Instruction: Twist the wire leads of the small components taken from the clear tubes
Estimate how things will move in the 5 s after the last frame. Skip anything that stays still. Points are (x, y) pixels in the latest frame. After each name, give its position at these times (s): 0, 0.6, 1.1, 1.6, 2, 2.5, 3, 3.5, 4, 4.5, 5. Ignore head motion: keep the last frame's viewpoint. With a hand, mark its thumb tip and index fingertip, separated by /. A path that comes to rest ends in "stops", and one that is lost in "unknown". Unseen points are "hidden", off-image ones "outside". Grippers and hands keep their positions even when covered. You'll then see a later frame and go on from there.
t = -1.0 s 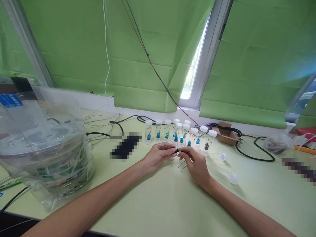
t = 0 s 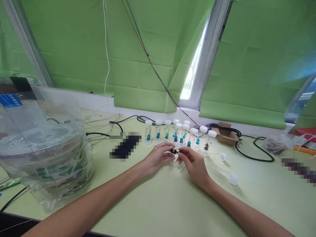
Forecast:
right hand: (180, 154)/(178, 152) (182, 150)/(180, 152) (183, 150)/(181, 151) (183, 149)/(182, 152) (184, 148)/(183, 154) (182, 151)/(181, 153) (185, 148)/(184, 163) (181, 153)/(180, 152) (182, 152)/(183, 162) (185, 149)/(182, 164) (181, 154)/(180, 155)

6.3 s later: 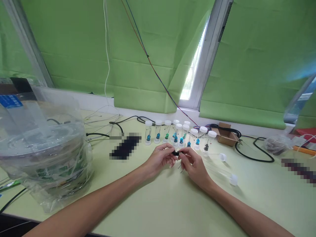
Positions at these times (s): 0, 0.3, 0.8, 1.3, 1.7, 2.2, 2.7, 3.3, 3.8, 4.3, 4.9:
right hand: (181, 154)/(179, 154) (182, 152)/(182, 163) (184, 151)/(180, 158) (181, 155)/(180, 154) (182, 152)/(182, 163) (182, 152)/(179, 154) (182, 153)/(182, 162) (183, 151)/(180, 156) (182, 153)/(182, 161) (184, 151)/(180, 155) (181, 154)/(179, 158)

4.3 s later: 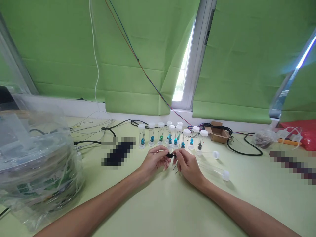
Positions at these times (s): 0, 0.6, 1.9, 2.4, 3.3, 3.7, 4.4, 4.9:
right hand: (177, 153)/(174, 157) (175, 156)/(174, 160) (176, 155)/(176, 166) (177, 152)/(175, 164) (176, 154)/(176, 168) (177, 153)/(174, 163) (175, 155)/(177, 164) (177, 152)/(175, 162)

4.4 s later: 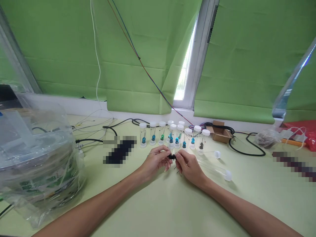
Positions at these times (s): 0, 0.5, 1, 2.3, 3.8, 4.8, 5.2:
right hand: (177, 154)/(178, 163) (178, 151)/(176, 161) (175, 156)/(173, 157) (175, 156)/(174, 159) (176, 156)/(175, 159) (176, 155)/(173, 153) (176, 154)/(176, 162)

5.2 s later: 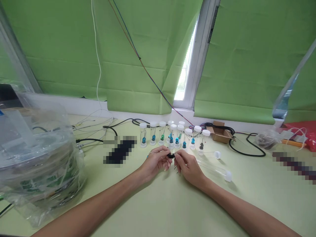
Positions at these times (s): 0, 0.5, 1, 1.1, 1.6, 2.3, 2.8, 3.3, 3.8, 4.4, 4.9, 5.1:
right hand: (176, 155)/(176, 163) (178, 152)/(178, 166) (175, 157)/(173, 157) (176, 156)/(174, 160) (177, 154)/(177, 169) (175, 157)/(173, 156) (178, 154)/(179, 167) (175, 157)/(174, 154) (176, 157)/(177, 165) (177, 155)/(175, 160) (175, 158)/(173, 157) (176, 157)/(175, 163)

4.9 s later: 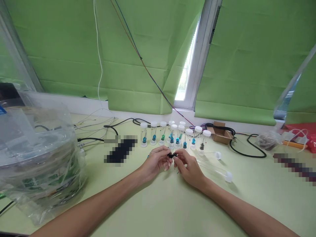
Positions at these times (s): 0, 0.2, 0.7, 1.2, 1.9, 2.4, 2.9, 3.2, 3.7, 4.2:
left hand: (171, 152)/(170, 154) (172, 152)/(171, 155) (173, 154)/(172, 156) (171, 152)/(170, 153) (172, 153)/(171, 155) (170, 151)/(170, 153) (172, 152)/(171, 155) (173, 151)/(171, 154) (173, 150)/(171, 151) (174, 151)/(170, 147)
right hand: (176, 158)/(174, 157) (176, 157)/(176, 163) (178, 154)/(178, 168) (176, 158)/(174, 154) (177, 155)/(178, 167) (175, 158)/(174, 154) (176, 156)/(176, 163) (177, 154)/(177, 164) (178, 151)/(175, 161) (173, 156)/(174, 163)

